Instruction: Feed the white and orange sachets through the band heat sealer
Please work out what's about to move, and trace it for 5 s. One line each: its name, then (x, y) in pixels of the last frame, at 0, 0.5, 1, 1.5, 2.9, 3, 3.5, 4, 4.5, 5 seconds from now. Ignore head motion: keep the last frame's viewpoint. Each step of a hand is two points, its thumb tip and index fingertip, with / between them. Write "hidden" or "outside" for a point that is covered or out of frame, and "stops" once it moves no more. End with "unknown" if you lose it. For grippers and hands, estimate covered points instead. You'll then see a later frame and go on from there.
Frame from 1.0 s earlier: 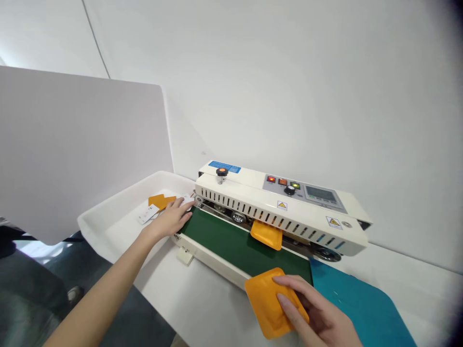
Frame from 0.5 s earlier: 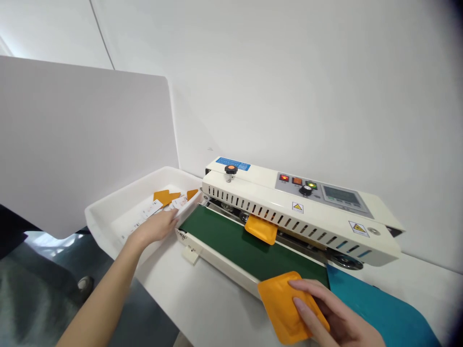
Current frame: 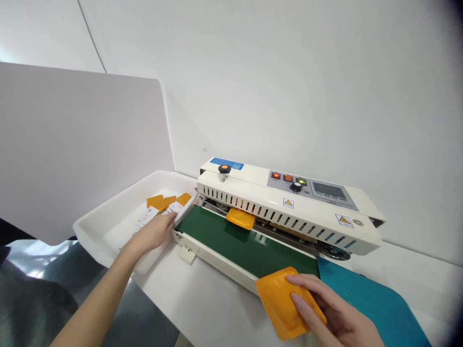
orange sachet: (288, 303) (300, 298) (386, 323) (433, 340) (390, 299) (381, 289) (349, 266) (323, 253) (291, 242) (291, 242)
left hand: (176, 221)/(178, 227) (255, 275)/(267, 271) (378, 346)/(389, 321) outside (406, 324)/(391, 299) (399, 315)/(383, 289) (382, 301)/(353, 268) (365, 290)/(335, 256) outside/(420, 335) outside/(368, 326)
right hand: (295, 296)/(288, 279) (327, 305)/(318, 274) (419, 340)/(408, 317) outside/(460, 335) (410, 333)/(435, 306) (403, 331)/(427, 306) (403, 331)/(406, 300) (401, 333)/(398, 298) (397, 335)/(399, 298) (390, 336)/(394, 298)

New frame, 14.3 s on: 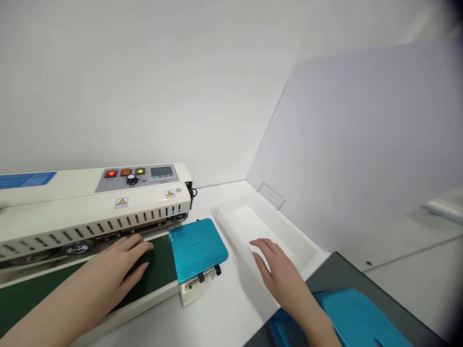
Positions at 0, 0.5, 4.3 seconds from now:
right hand: (256, 254)/(247, 243) (236, 252)/(225, 243) (243, 234)/(233, 224)

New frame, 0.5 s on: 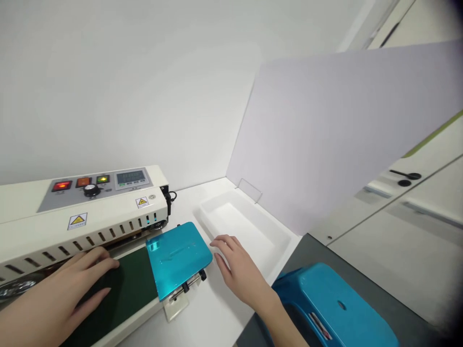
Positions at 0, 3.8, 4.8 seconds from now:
right hand: (220, 254)/(208, 246) (226, 232)/(216, 224) (207, 247)/(201, 227)

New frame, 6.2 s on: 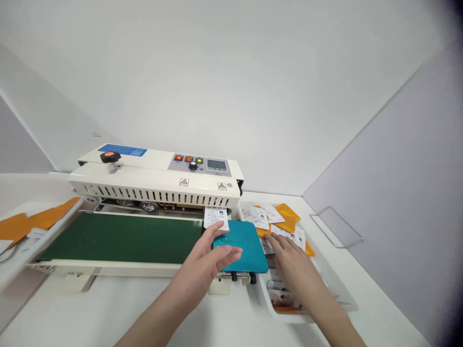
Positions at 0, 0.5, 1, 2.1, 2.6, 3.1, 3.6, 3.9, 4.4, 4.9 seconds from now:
white sachet with black print: (216, 219) (195, 219) stops
white sachet with red print: hidden hidden hidden (296, 228) (256, 225) (244, 226) (243, 231) (241, 231) (235, 221) (231, 219)
orange sachet: hidden hidden (261, 240) (261, 240) (261, 240) (261, 240) (261, 240) (261, 240) (271, 240) (283, 240)
left hand: (229, 242)/(223, 221) (253, 262)/(253, 268) (240, 270)/(235, 266) (238, 264)/(239, 266) (246, 259)/(260, 253) (249, 252)/(262, 249) (249, 250)/(258, 252) (250, 247)/(255, 247) (246, 238)/(246, 230) (237, 236)/(233, 225)
right hand: (284, 253)/(265, 237) (285, 255)/(270, 237) (291, 244)/(298, 237) (303, 231)/(306, 220) (269, 231)/(268, 210) (264, 227)/(258, 233) (262, 228)/(258, 218) (265, 227)/(262, 217) (275, 248)/(273, 230) (284, 241)/(287, 227)

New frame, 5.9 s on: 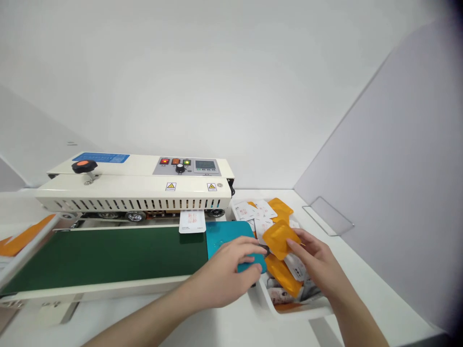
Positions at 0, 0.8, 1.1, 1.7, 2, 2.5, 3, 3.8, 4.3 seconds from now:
orange sachet: (281, 239) (268, 251) (264, 253) (259, 255) (260, 240) (244, 222) (240, 223) (245, 228) (242, 227)
left hand: (261, 266)/(275, 254) (264, 275)/(276, 263) (265, 279)/(274, 265) (265, 269)/(269, 263) (261, 256)/(264, 252) (252, 247)/(249, 233) (251, 248)/(250, 233) (250, 245)/(246, 230) (237, 237)/(233, 224)
right hand: (289, 238)/(282, 228) (283, 250)/(273, 241) (280, 250)/(274, 235) (287, 239)/(279, 231) (292, 235)/(290, 226) (281, 239)/(278, 233) (272, 250)/(277, 233) (292, 237)/(293, 230) (300, 240)/(287, 236)

